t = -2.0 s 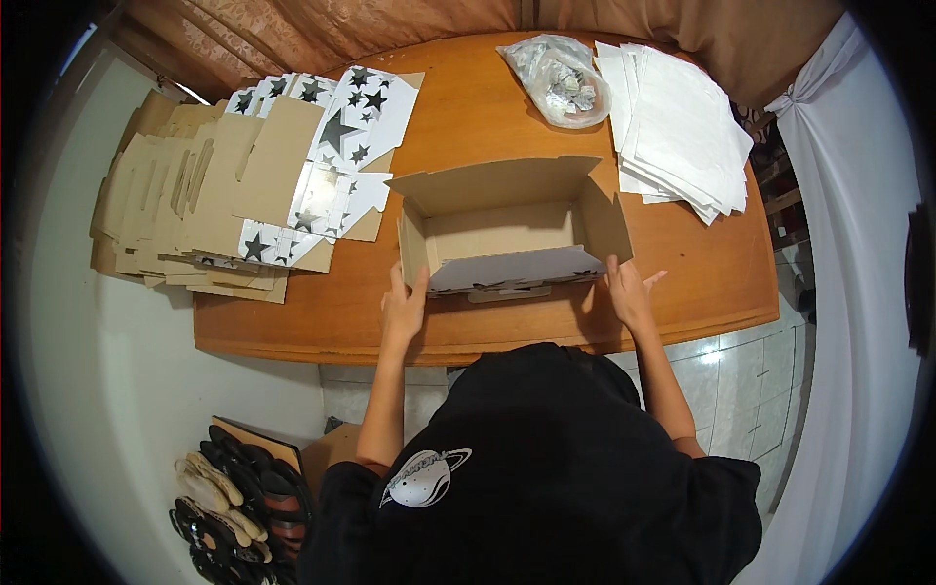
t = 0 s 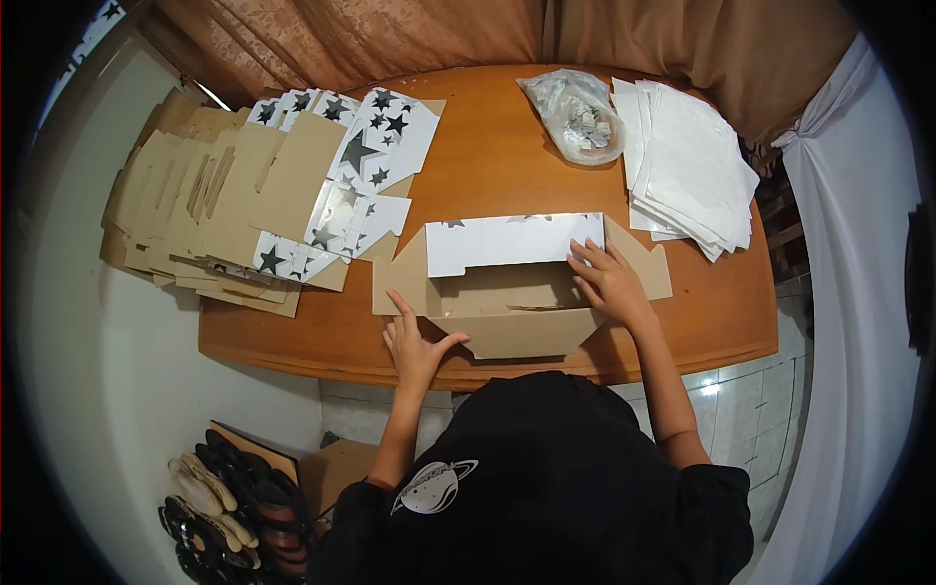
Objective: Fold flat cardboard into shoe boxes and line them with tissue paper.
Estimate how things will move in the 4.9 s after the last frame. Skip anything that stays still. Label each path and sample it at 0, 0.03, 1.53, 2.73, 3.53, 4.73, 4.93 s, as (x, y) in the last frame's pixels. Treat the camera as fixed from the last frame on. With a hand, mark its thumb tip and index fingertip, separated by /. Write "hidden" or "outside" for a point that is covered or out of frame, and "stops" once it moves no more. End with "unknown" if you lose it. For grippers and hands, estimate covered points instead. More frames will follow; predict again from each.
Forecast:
left hand: (468, 338)/(386, 295) (468, 338)/(388, 294) (495, 327)/(476, 278) (548, 328)/(545, 262) (454, 309)/(429, 281) (473, 290)/(464, 269) (488, 290)/(482, 272)
right hand: (580, 282)/(571, 262) (580, 282)/(570, 262) (575, 288)/(569, 273) (529, 340)/(550, 278) (585, 301)/(586, 279) (588, 283)/(616, 253) (590, 285)/(612, 256)

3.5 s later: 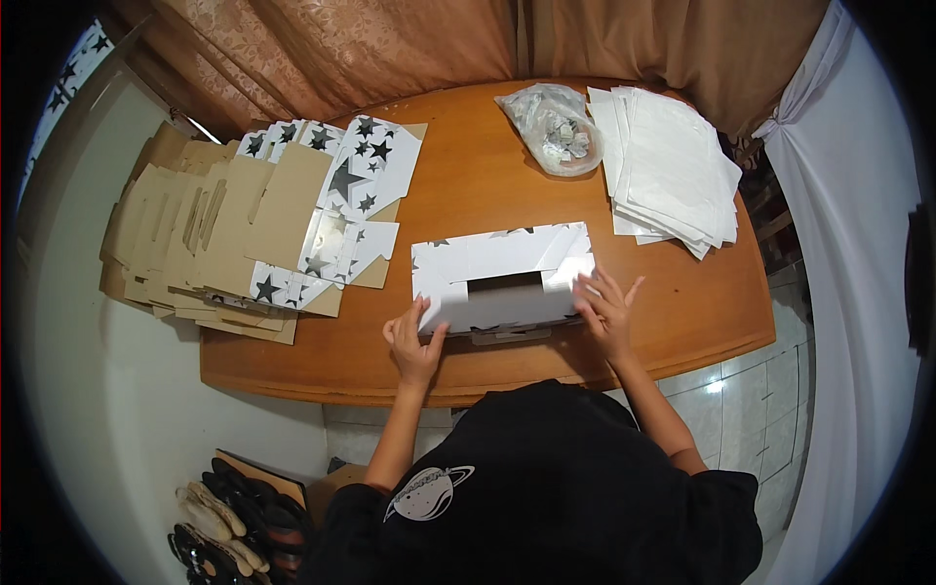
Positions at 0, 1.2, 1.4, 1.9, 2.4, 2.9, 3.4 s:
white star-patterned cardboard shoe box: (503, 281) (505, 279) (504, 278) (505, 280) (510, 276) (511, 276) (562, 180)
left hand: (447, 326)/(422, 300) (464, 306)/(454, 286) (479, 306)/(472, 288) (522, 304)/(512, 258) (549, 328)/(522, 254) (569, 320)/(595, 263) (549, 276)/(494, 192)
right hand: (575, 309)/(574, 288) (577, 292)/(602, 260) (579, 294)/(599, 263) (522, 300)/(532, 263) (601, 253)/(615, 226) (594, 314)/(610, 283) (568, 298)/(640, 234)

